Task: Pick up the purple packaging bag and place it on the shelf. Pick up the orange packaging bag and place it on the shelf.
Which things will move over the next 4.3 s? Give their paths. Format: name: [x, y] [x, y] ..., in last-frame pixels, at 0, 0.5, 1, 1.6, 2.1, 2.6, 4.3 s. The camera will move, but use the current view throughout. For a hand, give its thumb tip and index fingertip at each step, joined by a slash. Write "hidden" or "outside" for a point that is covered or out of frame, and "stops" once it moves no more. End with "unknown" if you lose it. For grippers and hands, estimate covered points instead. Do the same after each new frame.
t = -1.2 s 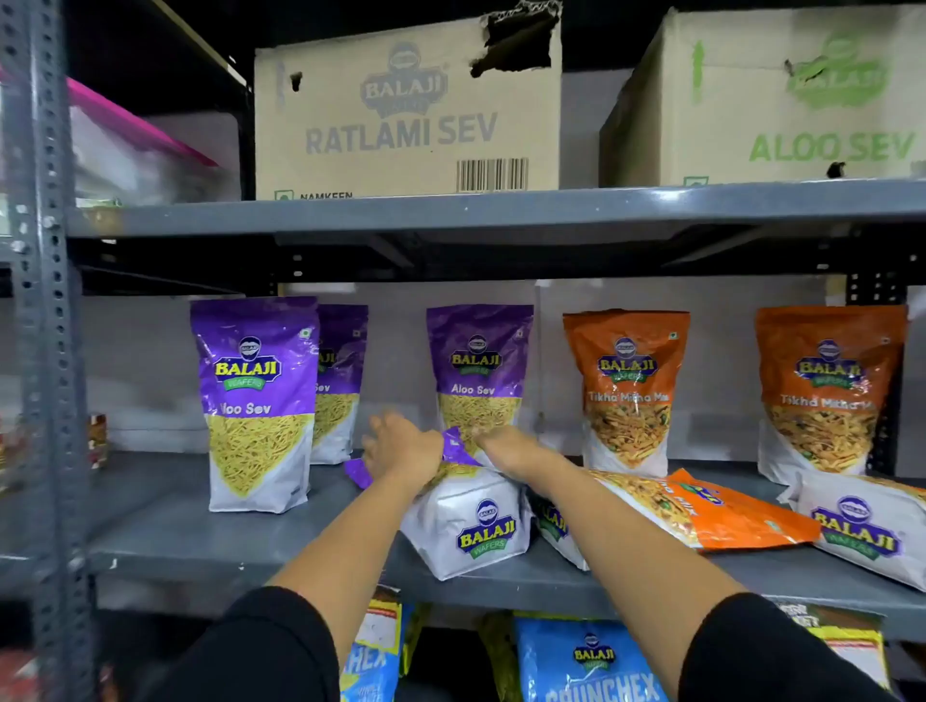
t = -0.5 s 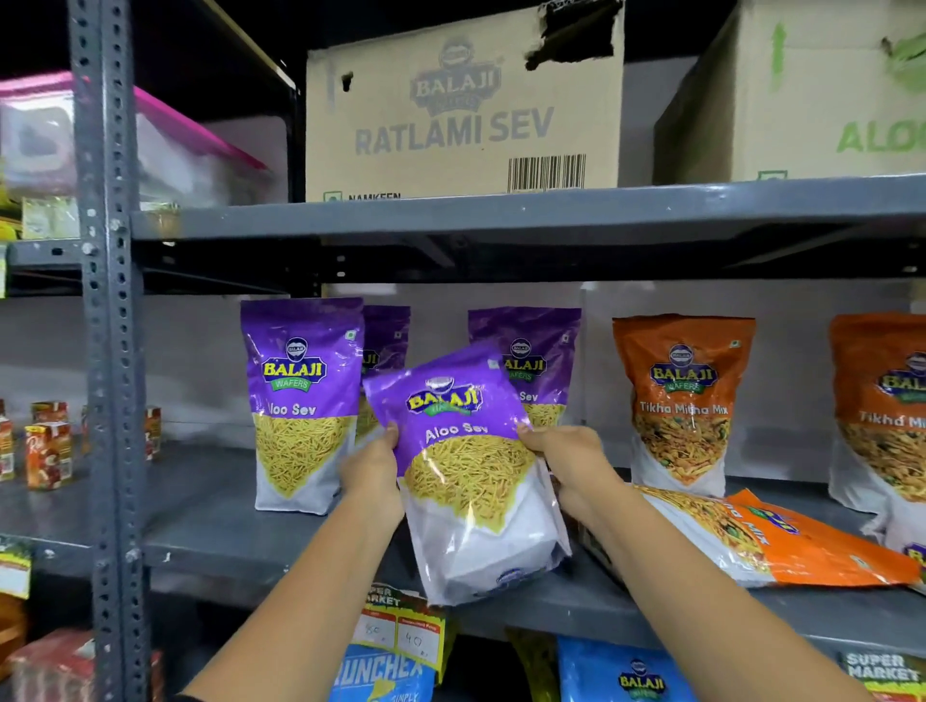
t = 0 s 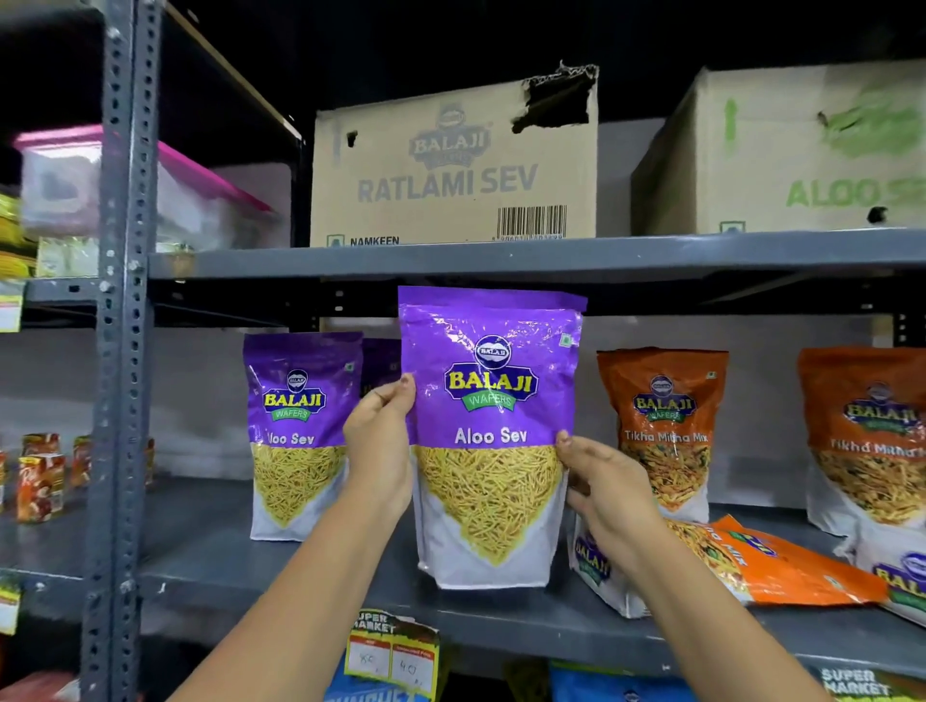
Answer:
purple Aloo Sev snack bag: [489, 437] [488, 442] [477, 453] [448, 447] stops
orange Tikha Mitha Mix snack bag: [723, 564] [723, 564] [723, 564] [700, 566] [697, 548] [684, 441] [656, 459]
orange Tikha Mitha Mix snack bag: [897, 567] [897, 567] [897, 567] [897, 567] [897, 567] [897, 567] outside
left hand: [414, 378]/[422, 383] [426, 392]/[428, 395] [411, 397]/[403, 388] [645, 506]/[628, 503] [625, 495]/[632, 505] [580, 447]/[596, 457] [894, 524]/[866, 530]
right hand: [553, 439]/[545, 444] [536, 453]/[537, 449] [552, 454]/[548, 442] [759, 578]/[767, 579] [783, 549]/[754, 540] [765, 419]/[750, 411] outside

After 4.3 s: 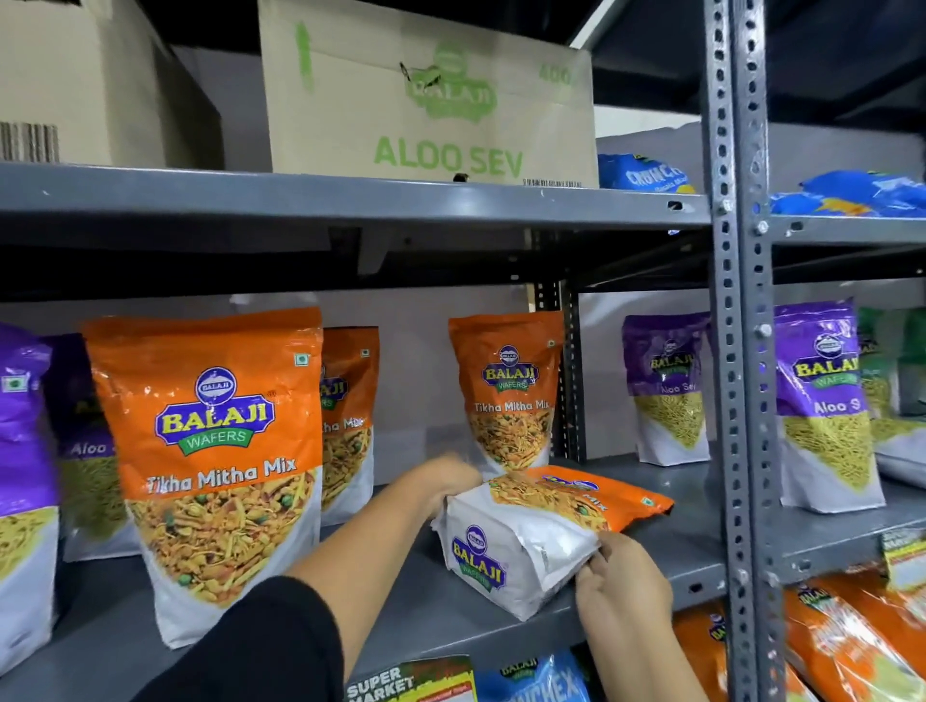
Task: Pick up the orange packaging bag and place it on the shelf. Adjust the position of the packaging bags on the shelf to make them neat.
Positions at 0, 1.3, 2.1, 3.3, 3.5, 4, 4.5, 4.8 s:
purple Aloo Sev snack bag: [23, 492] [23, 492] [23, 492] [23, 492] [23, 492] [23, 492] [69, 482] [54, 483]
orange Tikha Mitha Mix snack bag: [217, 472] [217, 472] [217, 472] [287, 457] [286, 457] [278, 459] stops
orange Tikha Mitha Mix snack bag: [547, 530] [484, 441] [528, 430] [538, 429] stops
left hand: [482, 484]/[473, 491] [413, 477]/[432, 480] [509, 485]/[501, 476] [214, 511]/[260, 499] [199, 513]/[243, 506] outside outside outside
right hand: [594, 532]/[580, 513] [548, 426]/[534, 425] [589, 471]/[575, 463] [343, 502]/[346, 493] [349, 503]/[346, 493] [11, 580]/[62, 546] [58, 543]/[71, 534] [47, 555]/[66, 537]

